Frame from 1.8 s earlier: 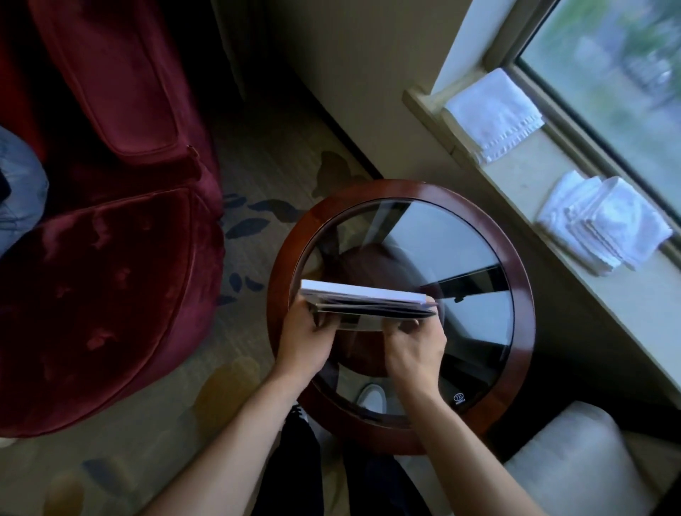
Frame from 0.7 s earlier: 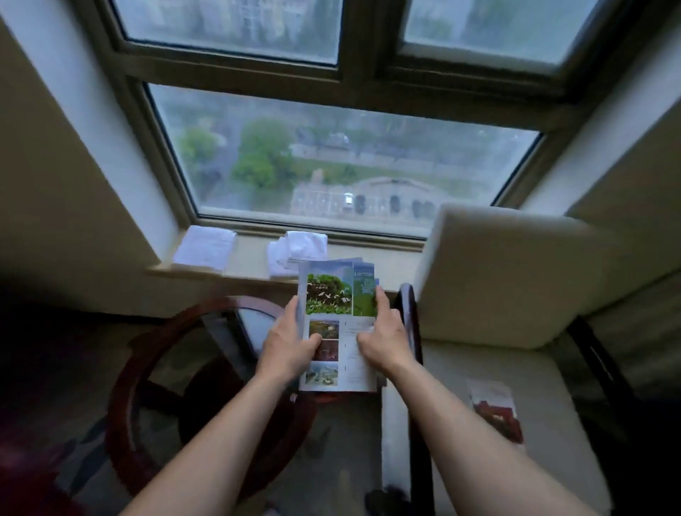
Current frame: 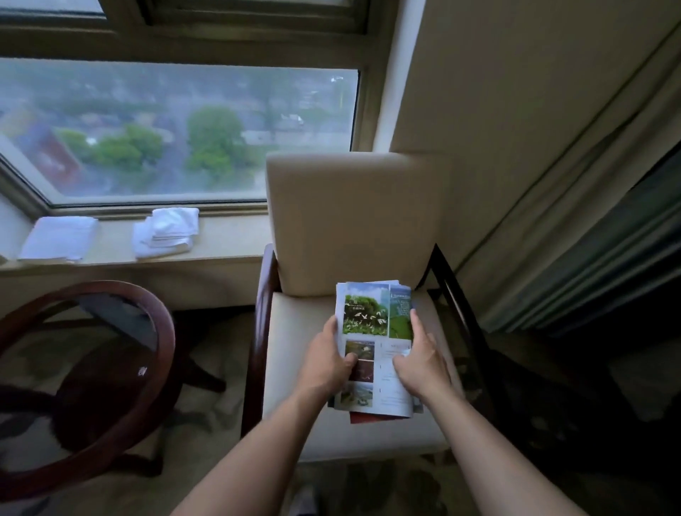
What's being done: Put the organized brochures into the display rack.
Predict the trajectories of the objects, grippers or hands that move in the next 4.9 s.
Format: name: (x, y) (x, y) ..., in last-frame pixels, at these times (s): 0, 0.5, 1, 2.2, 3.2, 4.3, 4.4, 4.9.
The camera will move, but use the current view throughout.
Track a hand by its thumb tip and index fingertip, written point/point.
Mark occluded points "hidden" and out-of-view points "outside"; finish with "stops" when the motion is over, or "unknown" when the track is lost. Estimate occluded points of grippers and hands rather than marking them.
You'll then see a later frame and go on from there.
green landscape brochure bunch: (375, 348) (365, 339) (366, 362) (381, 298) outside outside outside outside
pink and red brochure bunch: (372, 418) (372, 418) (372, 418) (384, 351) outside outside outside outside
left hand: (354, 355)/(347, 320) (351, 343)/(336, 321) (357, 371)/(344, 363) (366, 289)/(364, 267) outside outside outside outside
right hand: (396, 356)/(413, 307) (382, 345)/(391, 309) (379, 369)/(385, 339) (394, 301)/(418, 271) outside outside outside outside

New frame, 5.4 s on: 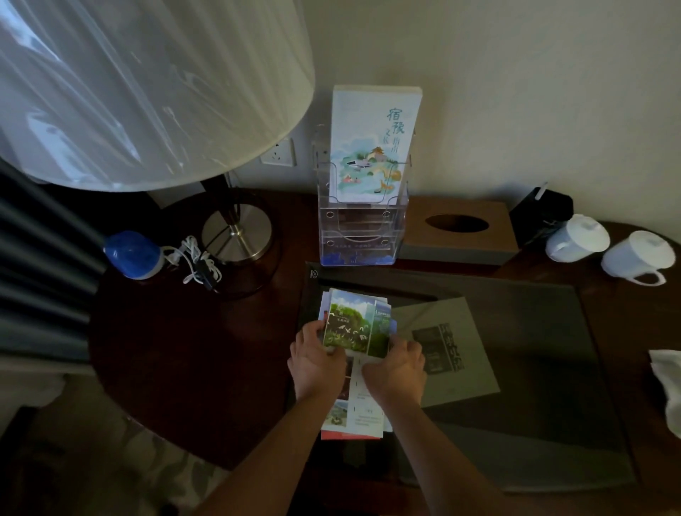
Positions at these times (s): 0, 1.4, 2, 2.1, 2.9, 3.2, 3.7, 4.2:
green landscape brochure bunch: (354, 360) (374, 299) (388, 172) (390, 122) (378, 144) (373, 145) (368, 151) (368, 151)
white and blue brochure bunch: hidden (348, 351) (348, 351) (348, 351) (348, 351) (348, 351) (353, 364) (356, 334)
left hand: (336, 345)/(325, 323) (348, 304)/(355, 272) (351, 207)/(349, 192) (352, 172)/(349, 158) (349, 182)/(331, 157) (354, 186)/(316, 146) (336, 350)/(308, 331) (330, 322)/(326, 310)
right hand: (372, 366)/(390, 339) (389, 321)/(395, 298) (396, 212)/(399, 186) (401, 173)/(402, 150) (382, 173)/(396, 160) (386, 184)/(409, 152) (378, 356)/(382, 327) (375, 330)/(391, 313)

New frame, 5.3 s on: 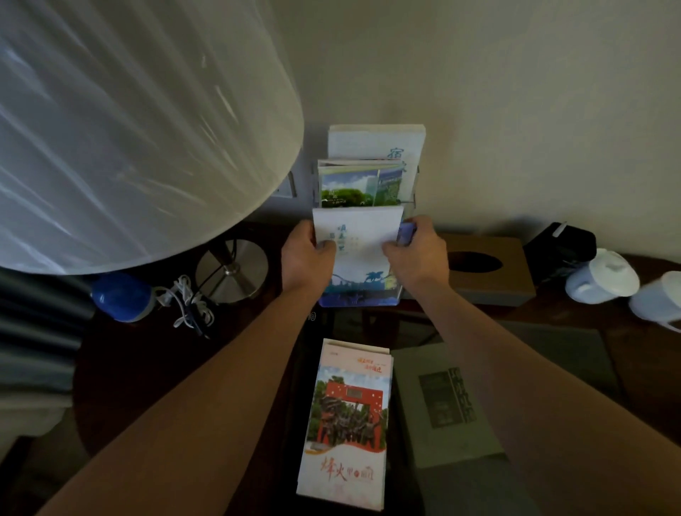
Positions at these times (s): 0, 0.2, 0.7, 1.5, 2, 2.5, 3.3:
white and blue brochure bunch: (359, 253) (361, 258) (363, 285) stops
pink and red brochure bunch: (347, 422) (347, 422) (353, 426) (355, 358) (377, 234) (364, 245) (367, 255)
left hand: (328, 242)/(324, 233) (326, 249)/(312, 233) (348, 409)/(311, 381) (335, 361)/(332, 331) (345, 246)/(340, 230) (339, 258)/(332, 247) (332, 272)/(322, 264)
right hand: (388, 242)/(404, 229) (392, 249)/(415, 224) (366, 409)/(393, 384) (371, 370)/(375, 346) (395, 252)/(399, 239) (386, 258)/(388, 255) (389, 274)/(408, 253)

